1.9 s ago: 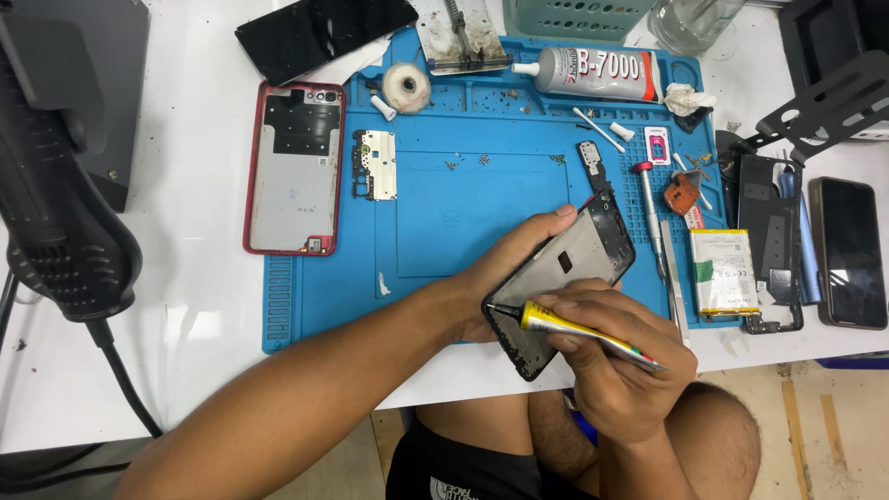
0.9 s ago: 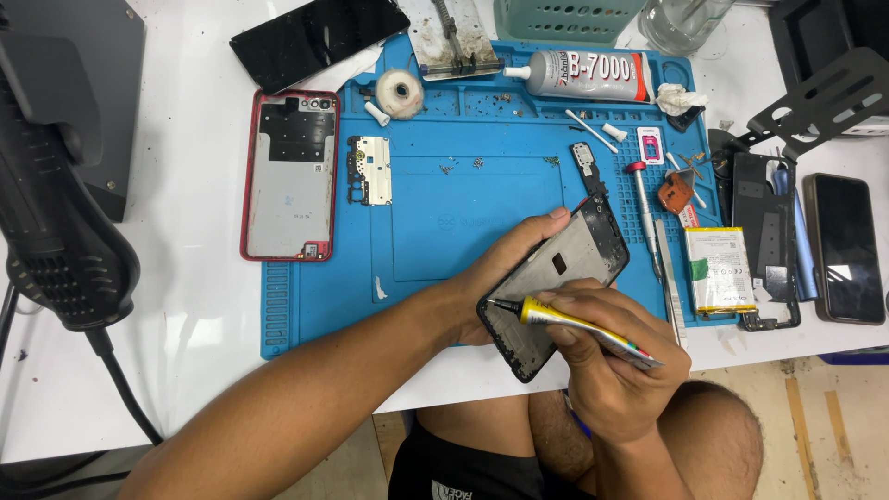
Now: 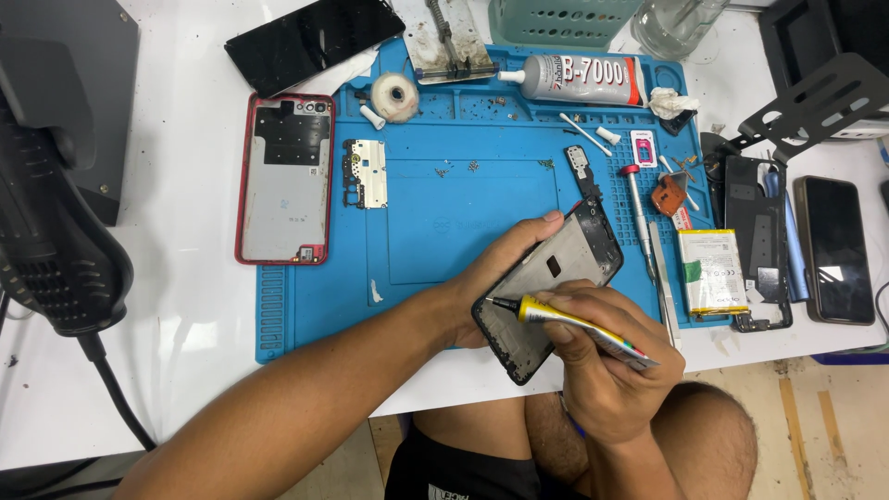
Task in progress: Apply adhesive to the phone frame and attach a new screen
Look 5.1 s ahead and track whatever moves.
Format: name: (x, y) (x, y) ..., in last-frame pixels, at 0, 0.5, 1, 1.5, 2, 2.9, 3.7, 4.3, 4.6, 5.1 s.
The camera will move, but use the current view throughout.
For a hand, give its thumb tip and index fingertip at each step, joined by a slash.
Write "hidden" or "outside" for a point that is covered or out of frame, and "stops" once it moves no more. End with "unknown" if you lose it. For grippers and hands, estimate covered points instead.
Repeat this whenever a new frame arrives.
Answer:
small glue tube with yellow collar: (574, 325) (577, 323) (581, 319) (585, 318) (590, 316) (595, 315) (601, 310) (608, 306) stops
left hand: (561, 216)/(590, 266) (560, 214)/(599, 272) (556, 209)/(591, 288) (562, 213)/(587, 287) (564, 214)/(581, 297) (560, 214)/(592, 291) (562, 215)/(590, 291) (562, 216)/(589, 293) (564, 217)/(598, 287) (564, 218)/(602, 287)
right hand: (554, 323)/(553, 300) (556, 320)/(556, 300) (559, 314)/(563, 298) (566, 313)/(565, 295) (572, 309)/(564, 293) (576, 307)/(568, 291) (582, 301)/(578, 286) (589, 296)/(579, 284) stops

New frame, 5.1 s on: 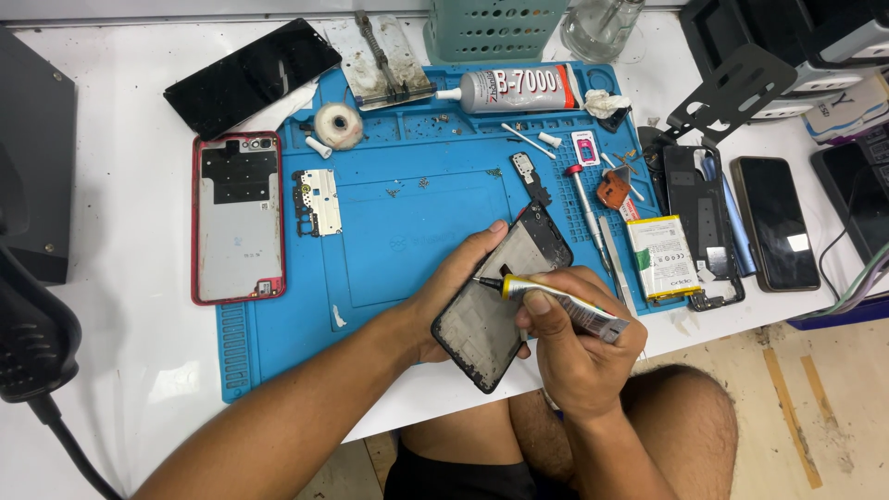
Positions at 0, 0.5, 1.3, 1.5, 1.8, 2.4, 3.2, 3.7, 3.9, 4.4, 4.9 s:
black phone frame with grey metal plate: (501, 296) (502, 296) (501, 296) (502, 297) (501, 297) (502, 296) (483, 302) (491, 299) (483, 299) stops
small glue tube with yellow collar: (554, 299) (559, 296) (559, 291) (560, 290) (560, 288) (564, 286) (594, 288) (590, 270) stops
left hand: (506, 223)/(550, 284) (507, 222)/(551, 285) (507, 220)/(546, 289) (506, 221)/(549, 287) (508, 221)/(547, 289) (508, 221)/(547, 293) (494, 229)/(526, 278) (504, 226)/(545, 255) (496, 225)/(535, 262) (494, 226)/(532, 277) (495, 227)/(535, 281)
right hand: (536, 294)/(528, 283) (539, 289)/(534, 278) (541, 285)/(537, 274) (543, 282)/(538, 274) (545, 280)/(539, 273) (550, 278)/(543, 272) (588, 279)/(569, 265) (574, 272)/(584, 248) (571, 279)/(579, 255) stops

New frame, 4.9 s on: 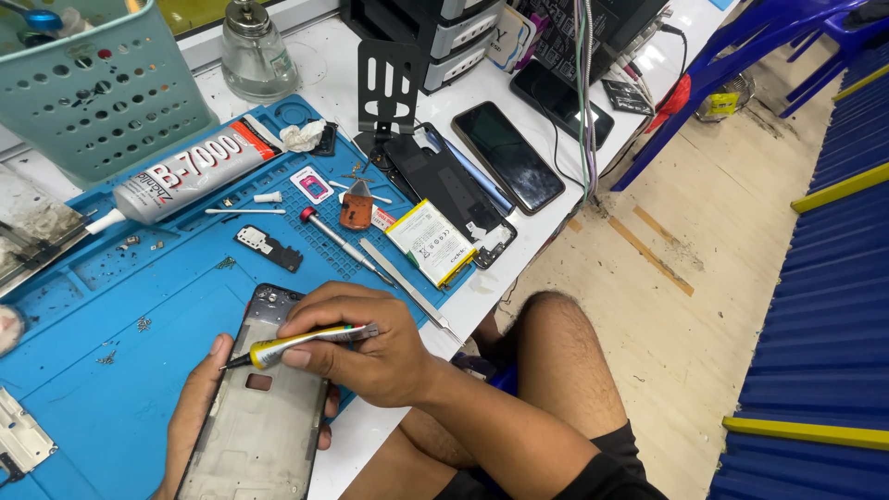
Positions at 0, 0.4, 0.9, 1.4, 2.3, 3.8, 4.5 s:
black phone frame with grey metal plate: (260, 408) (260, 408) (260, 409) (266, 405) (282, 388) (292, 382) (283, 388)
left hand: (225, 331)/(317, 343) (225, 329)/(318, 337) (229, 332)/(330, 349) (229, 334)/(324, 339) (231, 318)/(334, 336) (241, 311)/(341, 330) (251, 309)/(344, 347)

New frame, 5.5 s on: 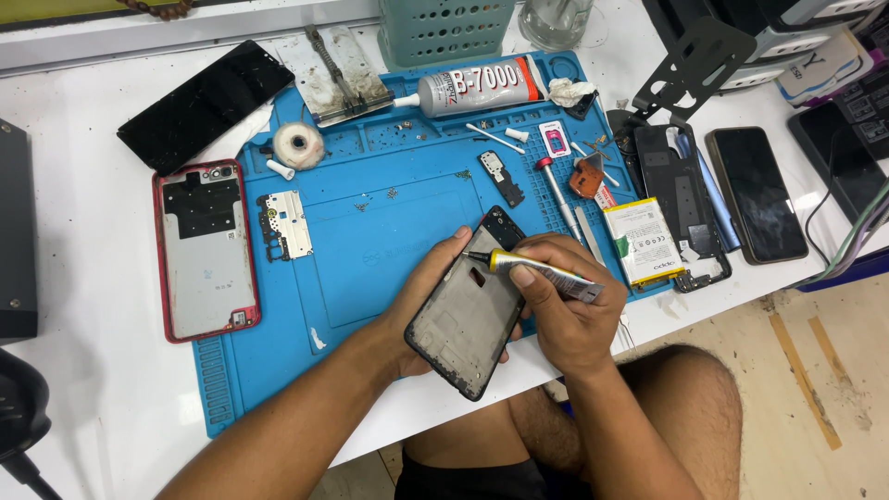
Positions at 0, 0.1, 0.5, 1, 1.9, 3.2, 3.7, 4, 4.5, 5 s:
small glue tube with yellow collar: (535, 269) (535, 270) (536, 270) (541, 269) (551, 265) (567, 259) stops
right hand: (517, 269)/(522, 260) (517, 269)/(521, 263) (523, 261)/(527, 256) (527, 260)/(531, 255) (543, 258)/(538, 251) (560, 257)/(549, 242) stops

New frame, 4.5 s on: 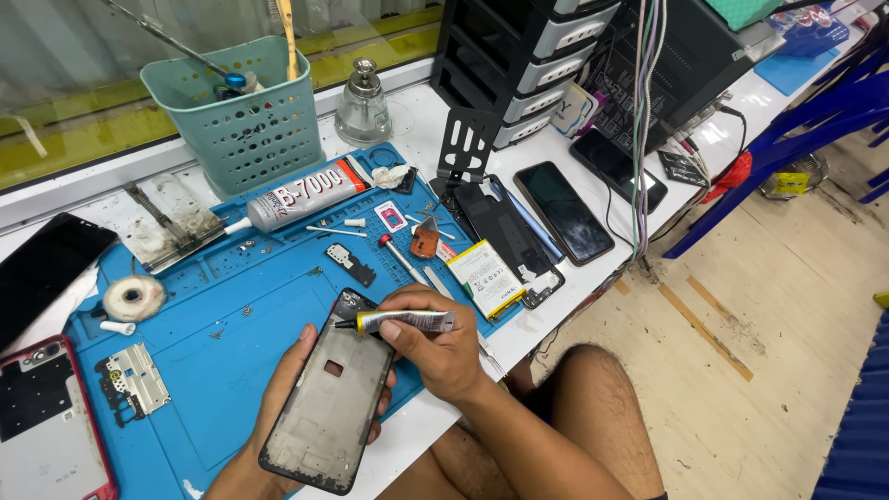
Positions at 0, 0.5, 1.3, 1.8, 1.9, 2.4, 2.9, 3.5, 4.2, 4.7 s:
black phone frame with grey metal plate: (329, 392) (330, 390) (344, 385) stops
left hand: (312, 326)/(389, 354) (314, 324)/(392, 351) (320, 321)/(395, 347) (319, 322)/(394, 352) (323, 320)/(396, 350) (325, 310)/(396, 357) (330, 317)/(394, 358) (319, 321)/(402, 354) stops

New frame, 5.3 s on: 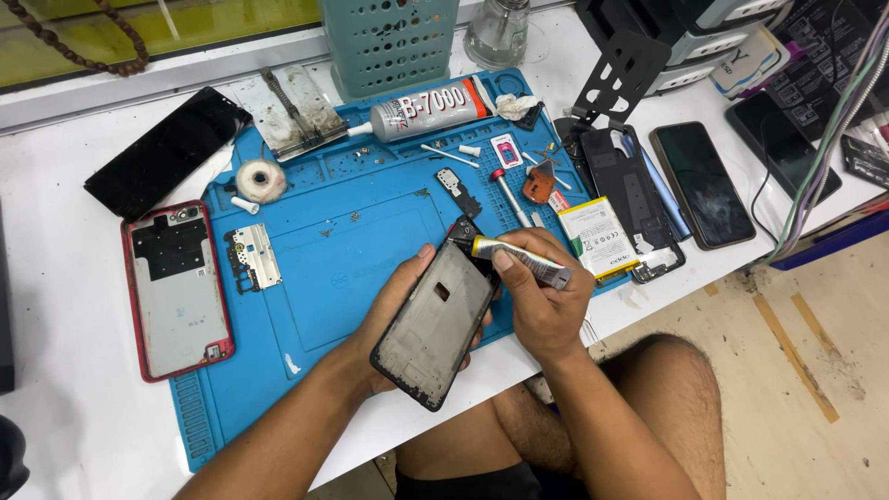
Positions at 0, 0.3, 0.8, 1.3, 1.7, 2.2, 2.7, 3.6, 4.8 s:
small glue tube with yellow collar: (513, 257) (514, 256) (517, 255) (521, 254) (522, 253) (526, 251) (526, 248) (528, 246) (533, 246)
right hand: (500, 248)/(500, 241) (502, 247)/(501, 240) (504, 245)/(503, 239) (506, 245)/(505, 236) (507, 243)/(507, 236) (511, 244)/(508, 236) (511, 242)/(510, 234) (515, 241)/(514, 231) (521, 238)/(521, 225)

